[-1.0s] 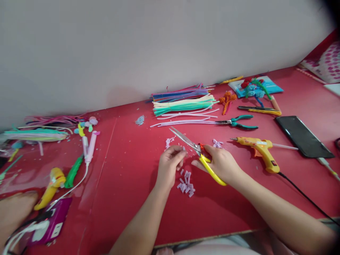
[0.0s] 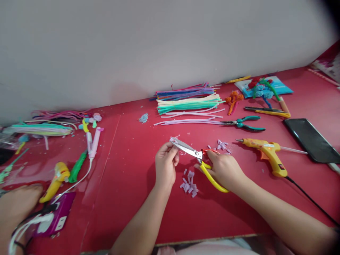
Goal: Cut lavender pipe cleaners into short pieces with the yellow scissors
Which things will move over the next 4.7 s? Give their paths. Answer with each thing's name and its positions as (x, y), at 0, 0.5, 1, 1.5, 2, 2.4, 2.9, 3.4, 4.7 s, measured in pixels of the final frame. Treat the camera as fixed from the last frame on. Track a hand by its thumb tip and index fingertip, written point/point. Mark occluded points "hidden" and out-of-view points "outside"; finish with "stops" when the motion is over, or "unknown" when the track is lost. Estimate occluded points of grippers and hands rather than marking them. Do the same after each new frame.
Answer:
yellow-handled scissors: (201, 157) (202, 156) (204, 153) (218, 147) (212, 153) (203, 154) (215, 151) (209, 155) (201, 156)
short lavender pipe cleaner piece: (174, 142) (174, 142) (176, 142) (200, 159) (201, 161) (180, 144) (203, 161) (197, 158) (174, 143)
left hand: (178, 148)/(178, 148) (177, 148)/(177, 147) (178, 147)/(178, 146) (200, 159)/(201, 161) (203, 164)/(202, 164) (180, 148)/(181, 147) (202, 163)/(203, 165) (197, 160)/(198, 159) (178, 148)/(179, 148)
right hand: (200, 165)/(210, 163) (201, 165)/(212, 163) (203, 161)/(212, 159) (206, 157)/(207, 162) (205, 160)/(209, 162) (202, 163)/(210, 159) (206, 158)/(207, 161) (204, 160)/(212, 161) (201, 165)/(211, 162)

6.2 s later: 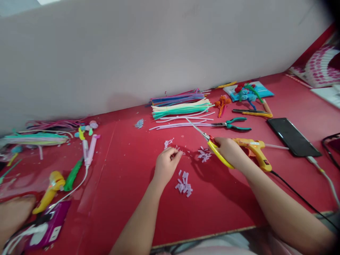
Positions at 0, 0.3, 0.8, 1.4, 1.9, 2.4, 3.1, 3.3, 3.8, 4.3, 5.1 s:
yellow-handled scissors: (209, 141) (209, 141) (200, 152) (198, 145) (203, 141) (196, 151) (194, 155) (193, 155) (193, 155) (193, 155) (194, 153)
short lavender pipe cleaner piece: hidden hidden (192, 161) (192, 157) (179, 148) (190, 156) (168, 143) (167, 143) (167, 143) (167, 143) (174, 145)
left hand: (180, 155)/(181, 159) (178, 171)/(178, 173) (190, 162)/(190, 163) (192, 156)/(193, 158) (179, 150)/(180, 158) (191, 159)/(191, 158) (171, 148)/(170, 147) (170, 147)/(170, 146) (170, 147)/(170, 147) (170, 148)/(170, 147) (174, 148)/(174, 148)
right hand: (212, 146)/(216, 149) (211, 146)/(215, 149) (200, 158)/(203, 162) (197, 155)/(198, 158) (198, 150)/(200, 152) (194, 158)/(195, 158) (192, 163)/(201, 160) (192, 163)/(201, 160) (192, 163)/(202, 160) (193, 163)/(202, 160) (193, 158)/(200, 157)

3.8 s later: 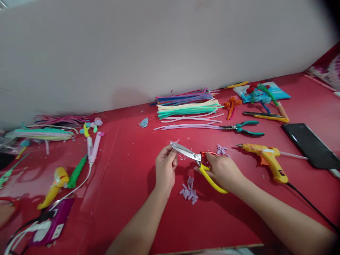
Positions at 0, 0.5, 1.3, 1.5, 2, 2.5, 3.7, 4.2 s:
yellow-handled scissors: (200, 159) (200, 160) (202, 157) (210, 154) (211, 155) (201, 157) stops
short lavender pipe cleaner piece: (174, 146) (174, 146) (180, 148) (195, 157) (201, 163) (179, 148) (174, 146) (175, 145)
left hand: (177, 151)/(176, 150) (177, 151)/(176, 150) (181, 152)/(181, 151) (193, 159)/(194, 159) (202, 168)/(202, 167) (182, 153)/(183, 152) (177, 151)/(178, 151) (177, 151)/(178, 152)
right hand: (199, 168)/(209, 165) (200, 168)/(209, 166) (200, 163)/(207, 162) (202, 160)/(203, 162) (206, 163)/(208, 165) (201, 167)/(208, 160) (199, 168)/(210, 167) (202, 164)/(211, 165)

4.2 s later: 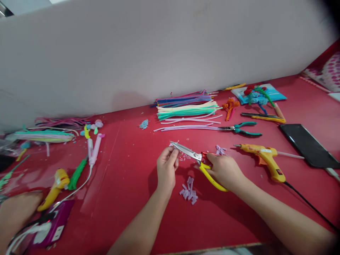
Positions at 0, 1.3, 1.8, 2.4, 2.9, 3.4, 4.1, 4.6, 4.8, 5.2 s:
yellow-handled scissors: (201, 159) (203, 157) (201, 158) (200, 159) (200, 160) (199, 161) (200, 160) (201, 156) (205, 158) (210, 158)
short lavender pipe cleaner piece: (175, 146) (195, 160) (176, 147) (174, 148) (174, 148) (174, 147) (174, 147) (181, 149) (196, 159) (198, 163)
left hand: (177, 152)/(178, 152) (195, 162)/(195, 162) (180, 152)/(179, 151) (177, 153)/(178, 152) (178, 153)/(177, 154) (177, 152)/(177, 153) (177, 152)/(178, 152) (182, 153)/(181, 153) (196, 161)/(196, 162) (200, 166)/(200, 168)
right hand: (202, 164)/(211, 165) (201, 164)/(207, 164) (200, 167)/(210, 163) (200, 167)/(209, 164) (199, 168)/(208, 164) (199, 169)/(208, 166) (201, 168)/(209, 165) (200, 164)/(207, 161) (201, 164)/(203, 164) (205, 166)/(205, 166)

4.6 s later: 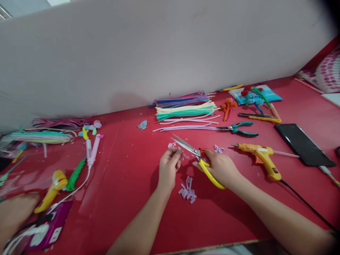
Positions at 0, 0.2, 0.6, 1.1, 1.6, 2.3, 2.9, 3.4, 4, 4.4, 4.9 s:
yellow-handled scissors: (200, 156) (203, 157) (208, 157) (205, 158) (198, 159) (198, 160) (198, 160) (202, 156) (212, 149) (208, 153) (198, 158)
short lavender pipe cleaner piece: (179, 149) (195, 159) (196, 162) (196, 162) (175, 148) (172, 148) (172, 148) (185, 152) (193, 158) (197, 161) (176, 150)
left hand: (180, 152)/(180, 152) (194, 160)/(194, 162) (198, 165)/(198, 167) (197, 167)/(198, 168) (178, 153)/(177, 153) (176, 153)/(175, 153) (176, 153)/(175, 152) (185, 155)/(185, 154) (192, 160)/(193, 162) (197, 164)/(197, 165) (179, 153)/(178, 152)

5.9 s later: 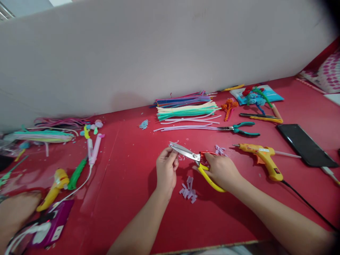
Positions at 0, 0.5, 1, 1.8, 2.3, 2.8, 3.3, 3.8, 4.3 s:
yellow-handled scissors: (199, 159) (200, 159) (207, 156) (223, 140) (212, 147) (203, 159) (204, 158) (203, 165) (202, 166)
short lavender pipe cleaner piece: (173, 147) (173, 147) (197, 161) hidden hidden hidden hidden hidden hidden
short lavender pipe cleaner piece: hidden hidden hidden hidden (189, 178) (197, 169) (195, 163) (177, 147) (176, 147)
left hand: (176, 152)/(175, 152) (176, 152)/(177, 151) (197, 165)/(199, 166) (185, 159)/(187, 158) (184, 177)/(187, 178) (196, 171)/(196, 169) (194, 163)/(194, 164) (179, 152)/(179, 153) (177, 151)/(177, 152)
right hand: (198, 167)/(209, 165) (201, 166)/(210, 164) (201, 162)/(204, 164) (221, 145)/(224, 148) (213, 152)/(218, 154) (202, 169)/(206, 172) (200, 168)/(205, 169) (201, 176)/(210, 179) (200, 178)/(210, 179)

